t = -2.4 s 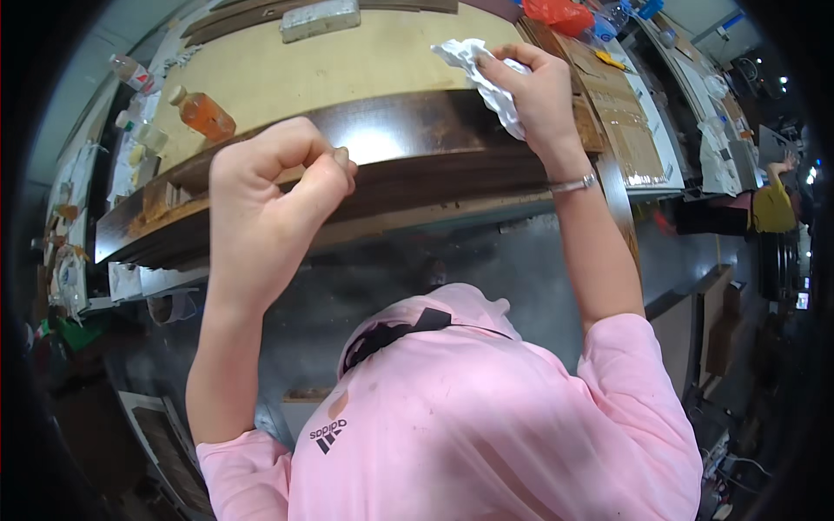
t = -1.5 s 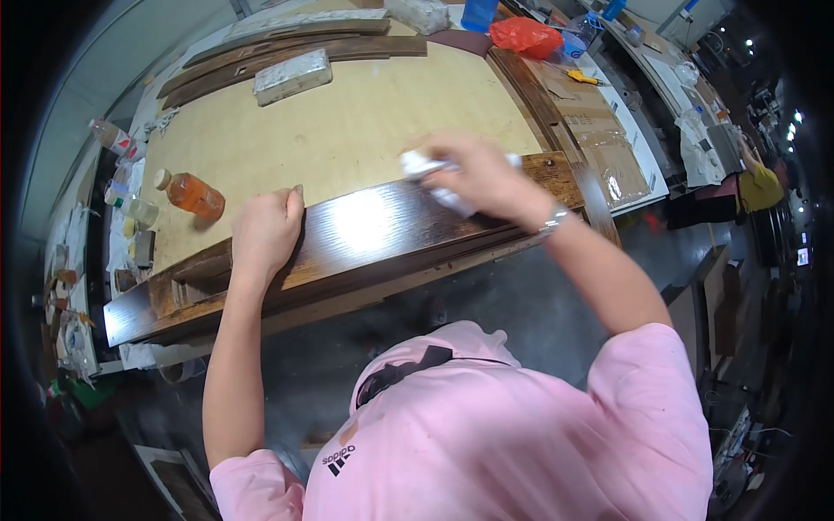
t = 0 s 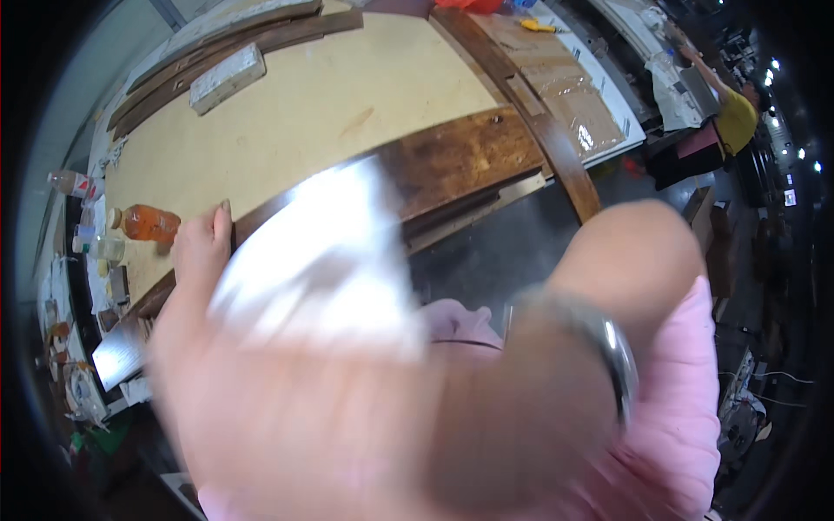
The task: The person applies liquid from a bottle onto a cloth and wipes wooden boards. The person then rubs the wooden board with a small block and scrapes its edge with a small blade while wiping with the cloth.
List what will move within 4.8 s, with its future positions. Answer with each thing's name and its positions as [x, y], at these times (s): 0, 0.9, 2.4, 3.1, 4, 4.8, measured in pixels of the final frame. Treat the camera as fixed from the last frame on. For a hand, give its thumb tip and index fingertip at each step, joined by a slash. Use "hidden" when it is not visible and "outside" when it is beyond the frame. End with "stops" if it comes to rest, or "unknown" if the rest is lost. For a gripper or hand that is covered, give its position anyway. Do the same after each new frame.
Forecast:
white cloth: [319, 267] [193, 181] [222, 234] [131, 290] [125, 322] [130, 302]
bottle of orange liquid: [147, 223] [147, 223] [147, 223] [147, 223] [160, 211] [128, 207]
left hand: [224, 202]/[218, 223] [214, 204]/[204, 160] [182, 241]/[170, 232] [87, 296]/[85, 277] [112, 322]/[113, 307] [98, 278]/[110, 260]
right hand: [345, 386]/[268, 361] [202, 190]/[204, 132] [247, 207]/[234, 179] [117, 260]/[129, 251] [159, 236]/[154, 200] [132, 215]/[116, 201]

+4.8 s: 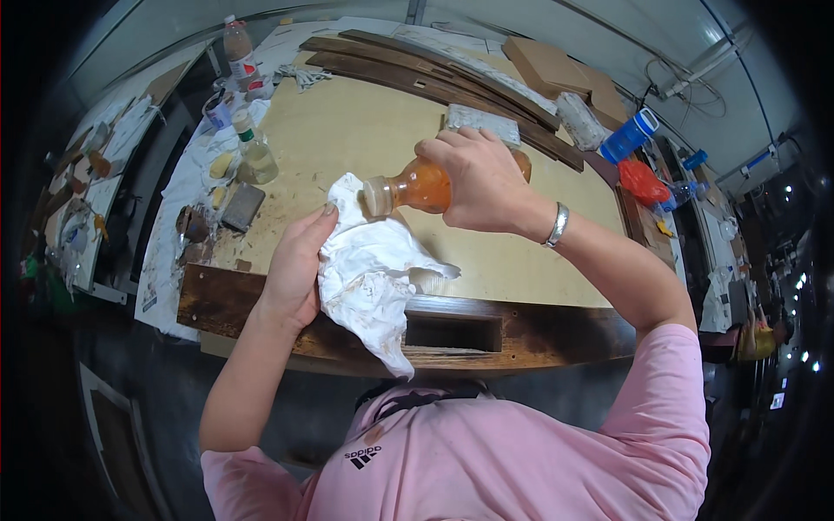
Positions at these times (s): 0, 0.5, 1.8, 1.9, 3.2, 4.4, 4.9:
white cloth: [369, 274] [376, 275] [609, 256] [612, 263] [645, 299] [599, 300] [527, 291]
bottle of orange liquid: [437, 184] [442, 182] [407, 183] stops
left hand: [334, 205]/[366, 205] [342, 213]/[374, 213] [595, 296]/[616, 293] [602, 304]/[622, 305] [629, 341]/[634, 346] [588, 348]/[611, 324] [525, 350]/[544, 317]
right hand: [434, 195]/[426, 162] [443, 195]/[436, 165] [521, 367]/[543, 320] [518, 368]/[538, 322] [506, 354]/[522, 306] [633, 318]/[644, 300] [635, 318]/[644, 307]

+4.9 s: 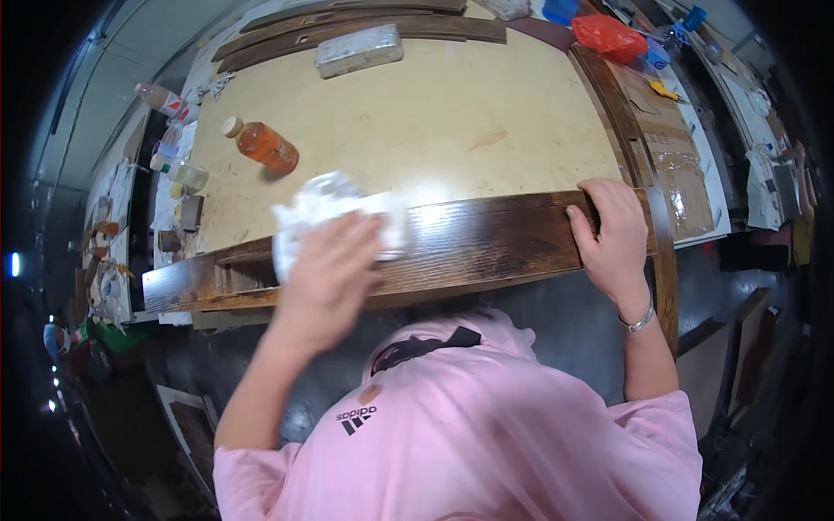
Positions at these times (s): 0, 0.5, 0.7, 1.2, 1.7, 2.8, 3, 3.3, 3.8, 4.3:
white cloth: [328, 211] [260, 217] [258, 219] [270, 200] [248, 230] [214, 250] [219, 254] [166, 287] [184, 287] [220, 279]
left hand: [358, 278]/[366, 234] [302, 252]/[325, 232] [288, 251]/[305, 234] [268, 239]/[277, 217] [241, 262]/[253, 244] [232, 275]/[239, 252] [246, 273]/[255, 250] [161, 286]/[161, 271] [211, 287]/[208, 273] [255, 306]/[252, 291]
right hand: [573, 209]/[586, 189] [577, 207]/[589, 187] [578, 206]/[588, 186] [578, 204]/[589, 186] [584, 205]/[591, 185] [351, 309]/[328, 216] [357, 298]/[330, 216] [356, 300]/[328, 217] [356, 295]/[331, 213] [361, 295]/[333, 213]

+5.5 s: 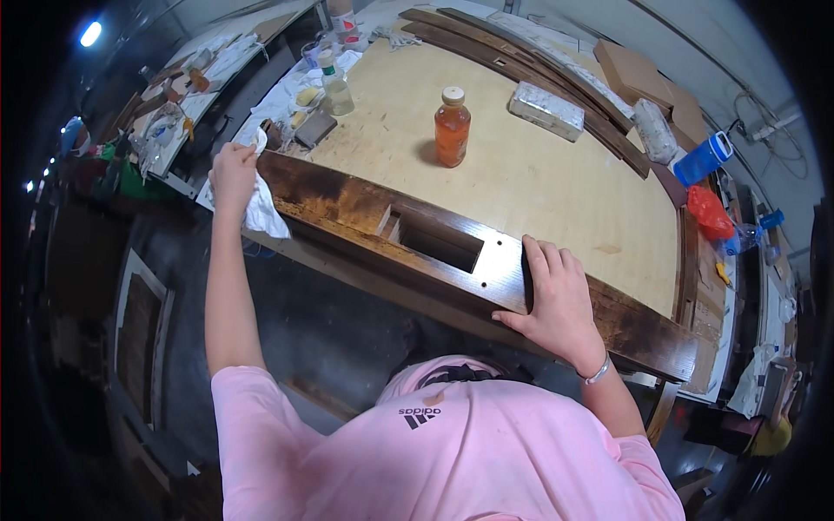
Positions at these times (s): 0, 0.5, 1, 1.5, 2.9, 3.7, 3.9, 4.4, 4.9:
white cloth: [261, 198] [382, 228] [438, 277] [413, 279] [403, 232] [399, 219] stops
left hand: [261, 157]/[260, 149] [390, 229]/[393, 223] [437, 293]/[456, 284] [399, 275]/[414, 267] [487, 235]/[485, 234] [487, 229]/[487, 222] [485, 236]/[486, 227] [486, 238]/[486, 230] [485, 243]/[482, 236]
right hand: [504, 312]/[530, 238] [503, 311]/[529, 241] [502, 319]/[528, 241] [497, 313]/[526, 240] [573, 315]/[578, 257] [527, 292]/[531, 224] stops

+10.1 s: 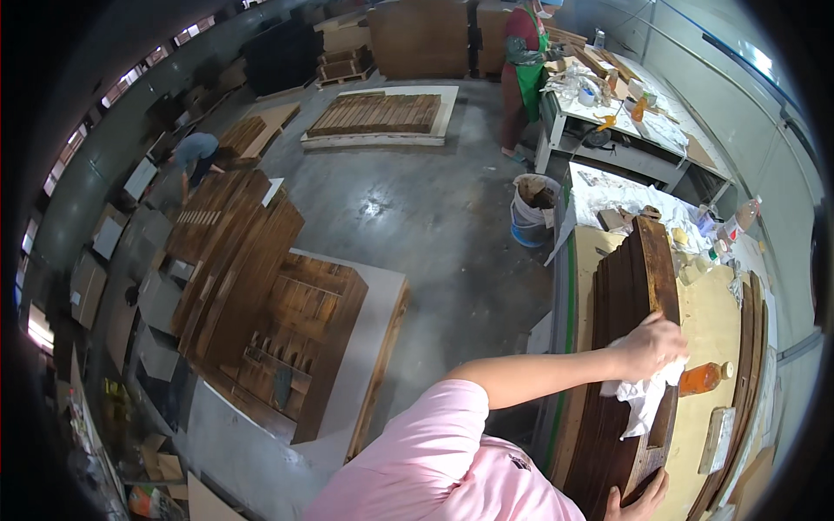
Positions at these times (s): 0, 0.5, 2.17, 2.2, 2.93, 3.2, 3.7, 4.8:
white cloth: [646, 391] [643, 402] [642, 248] [639, 254] [618, 223] [619, 221] [620, 221] [650, 230]
left hand: [667, 368]/[677, 359] [646, 381]/[651, 375] [656, 224]/[661, 228] [657, 230]/[662, 235] [651, 234]/[653, 232] [651, 236]/[652, 235] [650, 233]/[653, 235] [663, 312]/[663, 303]
right hand: [613, 485]/[664, 466] [603, 498]/[660, 475] [604, 444]/[666, 432] stops

